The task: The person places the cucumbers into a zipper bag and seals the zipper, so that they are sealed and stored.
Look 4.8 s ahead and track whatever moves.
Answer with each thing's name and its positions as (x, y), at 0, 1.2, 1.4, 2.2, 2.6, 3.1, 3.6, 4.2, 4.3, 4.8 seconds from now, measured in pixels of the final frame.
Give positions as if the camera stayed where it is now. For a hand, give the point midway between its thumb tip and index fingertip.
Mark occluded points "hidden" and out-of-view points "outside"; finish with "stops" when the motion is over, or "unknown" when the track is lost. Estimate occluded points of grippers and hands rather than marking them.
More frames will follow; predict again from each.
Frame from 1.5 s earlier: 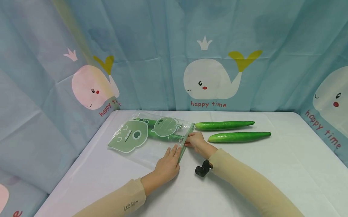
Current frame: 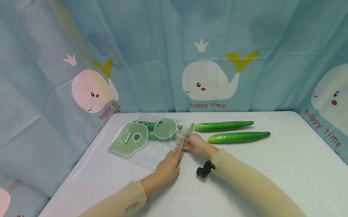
right hand: (181, 138) (218, 140) (225, 140) (253, 128) (260, 128) (262, 132) (262, 135) (260, 137) (260, 137) (262, 143)

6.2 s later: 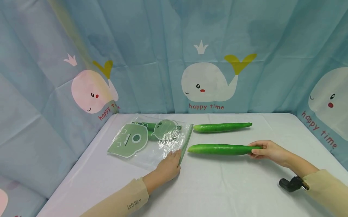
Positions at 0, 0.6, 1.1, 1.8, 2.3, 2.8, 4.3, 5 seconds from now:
green cucumber: (224, 149) (217, 151) (210, 153) (201, 154) (197, 153) (191, 153) (178, 151) (171, 150)
right hand: (248, 150) (237, 153) (230, 156) (225, 159) (220, 157) (209, 155) (203, 152) (195, 156)

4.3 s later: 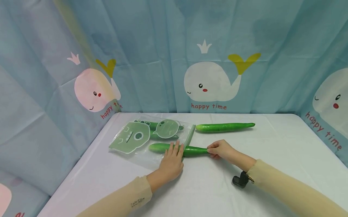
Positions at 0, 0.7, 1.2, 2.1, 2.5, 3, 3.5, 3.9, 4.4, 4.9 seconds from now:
green cucumber: (180, 150) (172, 149) (169, 149) (162, 147) (159, 146) (156, 145) (155, 144) (152, 144) stops
right hand: (204, 152) (197, 156) (194, 156) (187, 154) (183, 152) (180, 151) (180, 153) (177, 152) (178, 153) (189, 150)

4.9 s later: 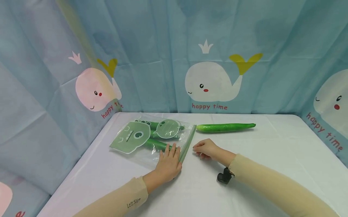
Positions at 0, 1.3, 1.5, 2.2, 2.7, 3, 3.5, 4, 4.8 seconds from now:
green cucumber: (226, 128) (226, 128) (226, 127) (227, 130) (231, 134) (228, 145) (218, 154) (213, 155) (202, 157)
right hand: (190, 150) (246, 119) (247, 122) (246, 132) (253, 135) (253, 144) (242, 153) (236, 153) (224, 154)

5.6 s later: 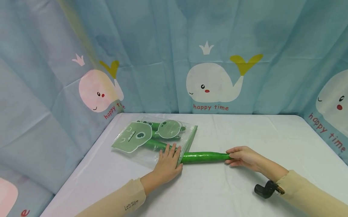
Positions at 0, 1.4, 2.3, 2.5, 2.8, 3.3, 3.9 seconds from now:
green cucumber: (199, 157) (183, 156) (178, 156) (177, 156) (175, 156) (169, 155) (165, 154)
right hand: (225, 155) (206, 158) (203, 158) (203, 159) (200, 159) (194, 160) (192, 160)

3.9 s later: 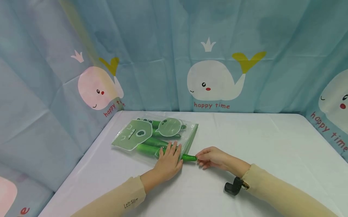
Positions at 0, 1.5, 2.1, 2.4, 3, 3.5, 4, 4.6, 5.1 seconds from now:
green cucumber: (166, 153) (155, 152) (153, 151) stops
right hand: (193, 159) (180, 160) (178, 161) (178, 160) (179, 159) (179, 156) (184, 152) (186, 157) (184, 165)

